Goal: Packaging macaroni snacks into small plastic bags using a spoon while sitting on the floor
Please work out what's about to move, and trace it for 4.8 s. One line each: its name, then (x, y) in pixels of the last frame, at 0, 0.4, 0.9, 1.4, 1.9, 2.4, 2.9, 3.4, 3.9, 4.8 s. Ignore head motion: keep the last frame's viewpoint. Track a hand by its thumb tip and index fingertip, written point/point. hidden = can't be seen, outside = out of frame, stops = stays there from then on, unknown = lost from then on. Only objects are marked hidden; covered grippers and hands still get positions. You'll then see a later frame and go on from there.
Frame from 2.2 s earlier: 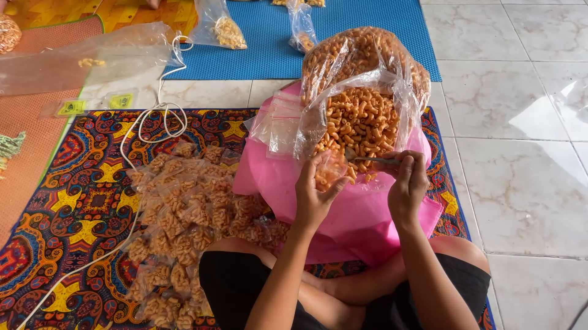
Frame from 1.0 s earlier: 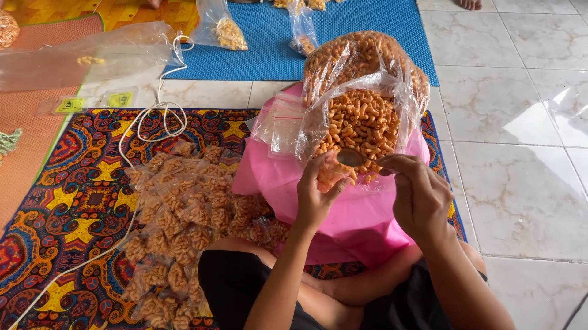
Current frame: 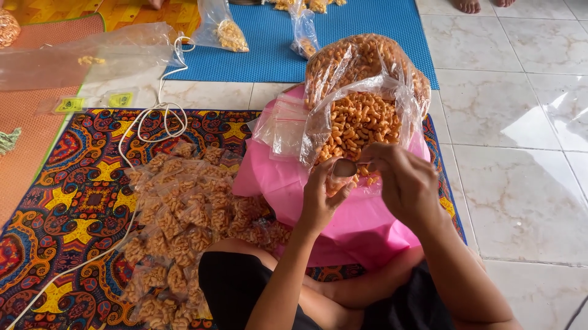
metal spoon: (362, 166) (370, 165) (357, 168) (361, 167) (366, 164) (365, 166) (413, 169) hidden hidden hidden
small clear zip bag for macaroni: (338, 181) (338, 183) (341, 182) (340, 183) (339, 184) (340, 181) (347, 180) (357, 188) (356, 188) (362, 217)
left hand: (356, 184)/(341, 159) (355, 186)/(342, 162) (358, 186)/(343, 163) (358, 186)/(345, 162) (354, 186)/(341, 162) (348, 186)/(333, 160) (338, 178)/(335, 151) (354, 184)/(346, 159) (359, 179)/(356, 176) (344, 209)/(349, 205)
right hand: (380, 155)/(367, 155) (400, 136)/(380, 146) (368, 152)/(356, 155) (385, 146)/(369, 151) (402, 136)/(381, 145) (392, 153)/(374, 155) (463, 156)/(424, 160) (361, 181)/(366, 162) (368, 182)/(372, 181) (374, 207)/(376, 212)

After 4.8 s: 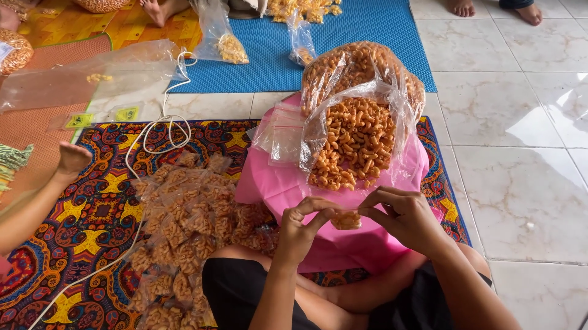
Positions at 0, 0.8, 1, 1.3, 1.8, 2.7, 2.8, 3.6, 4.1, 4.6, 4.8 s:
metal spoon: hidden hidden hidden hidden hidden hidden hidden hidden (409, 236) (416, 231) (416, 226)
small clear zip bag for macaroni: (346, 217) (196, 200) (211, 172) stops
small clear zip bag for macaroni: hidden hidden hidden hidden (282, 141) (332, 187) (326, 196) (315, 207) (329, 204) (336, 205) (335, 205)
left hand: (337, 212)/(341, 208) (190, 201)/(180, 202) (218, 179)/(206, 170) (287, 141)/(269, 143) (270, 139)/(271, 132) (340, 220)/(334, 205) (344, 220)/(343, 209) (331, 220)/(327, 228) (326, 214)/(326, 218) (333, 213)/(331, 216) (334, 214)/(332, 209)
right hand: (366, 209)/(369, 213) (403, 188)/(395, 185) (404, 187)/(390, 184) (389, 184)/(370, 188) (374, 180)/(363, 183) (356, 201)/(353, 198) (349, 210)/(349, 209) (335, 226)/(334, 217) (350, 220)/(343, 211) (351, 224)/(347, 217) (356, 220)/(342, 209)

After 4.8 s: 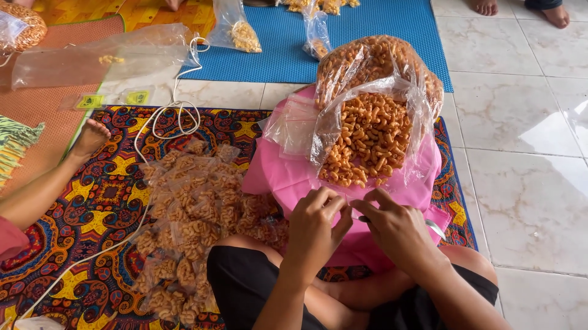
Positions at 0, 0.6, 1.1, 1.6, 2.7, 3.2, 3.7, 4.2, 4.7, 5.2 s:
metal spoon: (430, 225) (408, 213) (420, 176) (432, 141) (430, 131) (397, 128) (382, 144) (424, 148) (400, 161) (427, 141)
small clear zip bag for macaroni: (349, 198) (364, 199) (365, 201) (350, 183) (352, 174) (356, 171) (354, 173) (351, 173) (348, 166) (352, 173)
left hand: (347, 207)/(346, 202) (344, 195)/(348, 189) (365, 189)/(380, 189) (340, 174)/(360, 174) (337, 158)/(358, 161) (352, 142)/(345, 178) (338, 159)/(340, 175) (330, 156)/(354, 157) (328, 147)/(347, 154) (336, 160)/(353, 153)
right hand: (369, 215)/(355, 203) (371, 214)/(370, 204) (376, 209)/(371, 207) (471, 129)/(452, 133) (472, 116)/(461, 114) (428, 110)/(421, 109) (410, 131)/(402, 131) (484, 126)/(467, 122) (441, 147)/(425, 149) (488, 128)/(472, 127)

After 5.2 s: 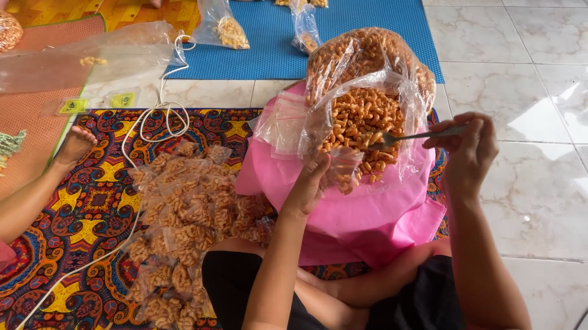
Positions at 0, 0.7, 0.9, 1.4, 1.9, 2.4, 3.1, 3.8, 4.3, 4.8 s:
metal spoon: (418, 136) (388, 122) (399, 115) (384, 131) (380, 135) (367, 147) (387, 151) (390, 147) (403, 123) (368, 136)
left hand: (327, 158)/(344, 150) (329, 158)/(344, 152) (328, 157)/(329, 137) (330, 160)/(341, 154) (336, 151)/(342, 162) (331, 153)/(340, 162) (316, 149)/(334, 141) (325, 153)/(337, 147) (328, 157)/(346, 149) (326, 148)/(337, 159)
right hand: (479, 120)/(463, 120) (439, 106)/(423, 102) (450, 104)/(437, 100) (432, 109)/(418, 108) (430, 106)/(406, 111) (402, 125)/(386, 131) (430, 134)/(413, 139) (433, 140)/(416, 141) (458, 102)/(442, 104) (409, 107)/(389, 114)

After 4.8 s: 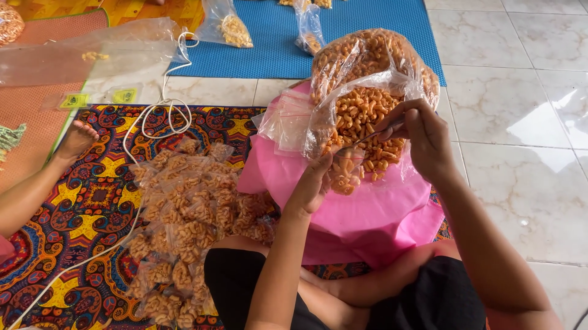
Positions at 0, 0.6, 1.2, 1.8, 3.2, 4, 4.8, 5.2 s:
metal spoon: (372, 136) (375, 142) (390, 137) (411, 150) (377, 139) (401, 112) (410, 118) (400, 129)
small clear zip bag for macaroni: (345, 171) (346, 173) (347, 175) (346, 173) (348, 175) (363, 153) (362, 162) (361, 165)
left hand: (330, 148)/(340, 159) (341, 148)/(343, 168) (334, 160)/(345, 173) (333, 140)/(355, 150) (335, 161)/(349, 161) (350, 138)/(365, 135) (348, 150)/(359, 151) (356, 154)/(365, 137)
right hand: (414, 107)/(393, 114) (416, 109)/(399, 120) (440, 112)/(426, 114) (456, 118)/(437, 125) (410, 112)/(396, 116) (447, 86)/(431, 89) (462, 87)/(446, 88) (446, 91)/(433, 97)

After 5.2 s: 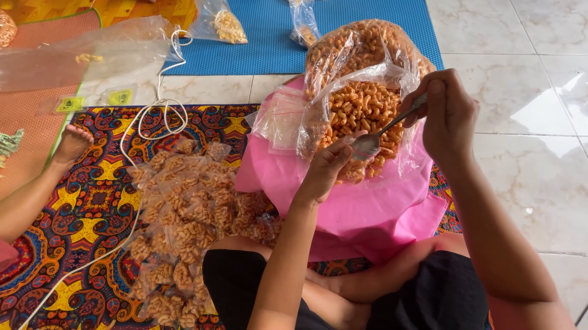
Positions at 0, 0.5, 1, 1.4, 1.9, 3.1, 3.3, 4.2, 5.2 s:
metal spoon: (391, 125) (390, 148) (386, 148) (413, 121) (391, 118) (385, 148) (395, 140) (387, 122) (429, 124)
small clear zip bag for macaroni: (355, 162) (331, 152) (333, 153) (339, 154) (345, 157) (332, 151) (336, 152) (344, 161) (344, 166)
left hand: (349, 150)/(359, 133) (307, 131)/(331, 123) (315, 138)/(327, 125) (329, 142)/(338, 125) (330, 143)/(345, 147) (315, 131)/(328, 124) (319, 137)/(329, 127) (351, 160)/(346, 155) (342, 151)/(348, 145)
right hand: (436, 84)/(424, 91) (420, 131)/(403, 138) (430, 139)/(412, 140) (485, 108)/(466, 111) (447, 102)/(431, 102) (428, 142)/(413, 143) (452, 135)/(435, 135) (448, 103)/(434, 105) (498, 86)/(477, 95)

